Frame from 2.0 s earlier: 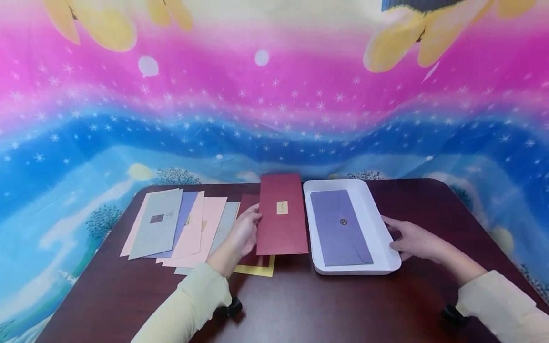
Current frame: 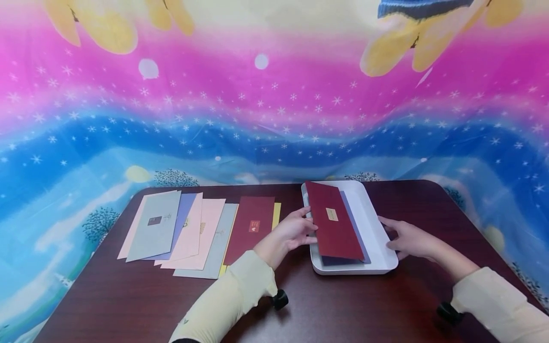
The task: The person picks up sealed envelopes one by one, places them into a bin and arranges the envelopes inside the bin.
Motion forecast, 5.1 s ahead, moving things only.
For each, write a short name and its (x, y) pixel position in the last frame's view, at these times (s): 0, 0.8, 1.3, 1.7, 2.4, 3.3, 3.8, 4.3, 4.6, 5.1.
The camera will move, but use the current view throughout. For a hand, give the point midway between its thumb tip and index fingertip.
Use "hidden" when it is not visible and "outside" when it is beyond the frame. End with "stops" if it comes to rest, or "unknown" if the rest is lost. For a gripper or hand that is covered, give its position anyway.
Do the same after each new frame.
left hand: (318, 216) (326, 218) (320, 215) (315, 209) (282, 199) (251, 223) (260, 242) (255, 233) (250, 228) (257, 231)
right hand: (386, 233) (386, 233) (386, 233) (387, 232) (386, 232) (387, 232) (386, 232) (386, 235) (382, 230) (381, 221)

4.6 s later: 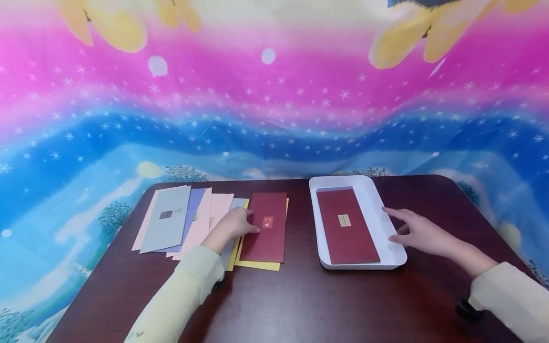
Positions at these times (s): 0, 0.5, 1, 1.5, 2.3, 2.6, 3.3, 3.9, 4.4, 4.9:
dark red envelope with heart sticker: (266, 227) (266, 227) (270, 227) (271, 226) (268, 223) (268, 223) (271, 219) (278, 215) (297, 212) (320, 212)
left hand: (258, 223) (264, 226) (268, 225) (269, 224) (264, 220) (264, 216) (263, 200) (261, 202) (278, 201) (299, 202)

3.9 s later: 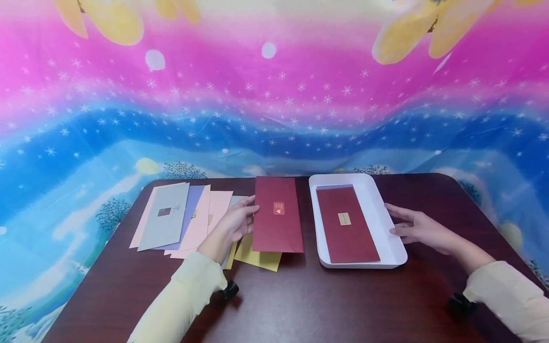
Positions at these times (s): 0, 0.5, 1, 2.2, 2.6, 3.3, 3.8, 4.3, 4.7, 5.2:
dark red envelope with heart sticker: (278, 213) (297, 211) (320, 210) (342, 220) (345, 222) stops
yellow envelope: (259, 256) (259, 256) (259, 256) (259, 256) (259, 256) (259, 256) (259, 256) (259, 256) (259, 256) (268, 234)
left hand: (260, 200) (277, 199) (299, 200) (322, 204) (325, 205) (326, 207) (311, 200) (284, 207) (267, 225) (266, 234)

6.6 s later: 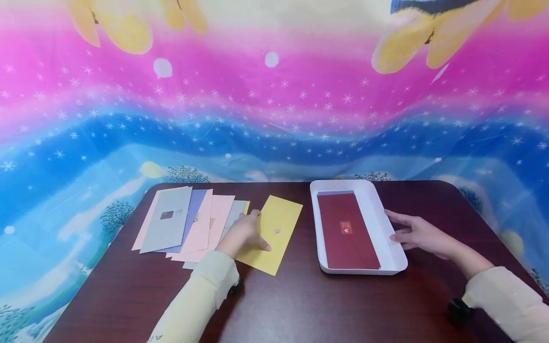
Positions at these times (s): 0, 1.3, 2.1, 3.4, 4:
yellow envelope: (272, 234) (269, 228) (272, 216) (314, 209) (329, 211)
left hand: (268, 230) (260, 212) (256, 206) (297, 205) (311, 208)

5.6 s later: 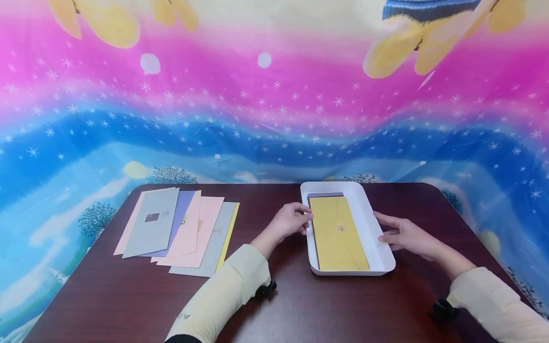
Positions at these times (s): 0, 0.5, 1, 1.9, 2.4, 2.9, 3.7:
grey envelope with square brown sticker: (152, 221) (152, 221) (152, 221) (152, 221) (152, 221) (165, 216) (166, 220)
left hand: (316, 217) (303, 202) (279, 197) (205, 208) (173, 215) (151, 224) (155, 233)

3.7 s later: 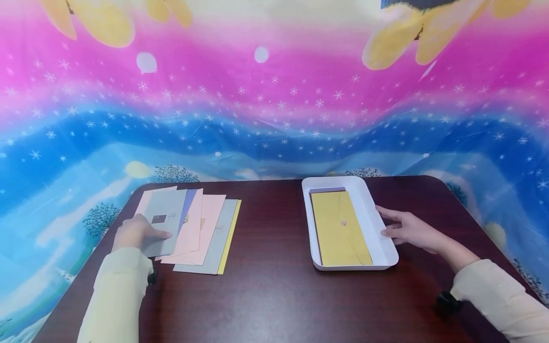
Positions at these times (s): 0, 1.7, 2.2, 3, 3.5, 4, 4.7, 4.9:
grey envelope with square brown sticker: (160, 222) (172, 215) (197, 210) (246, 213) (271, 213) (303, 213) (326, 215) (333, 217)
left hand: (158, 232) (151, 209) (174, 202) (219, 203) (245, 203) (281, 207) (304, 210) (311, 212)

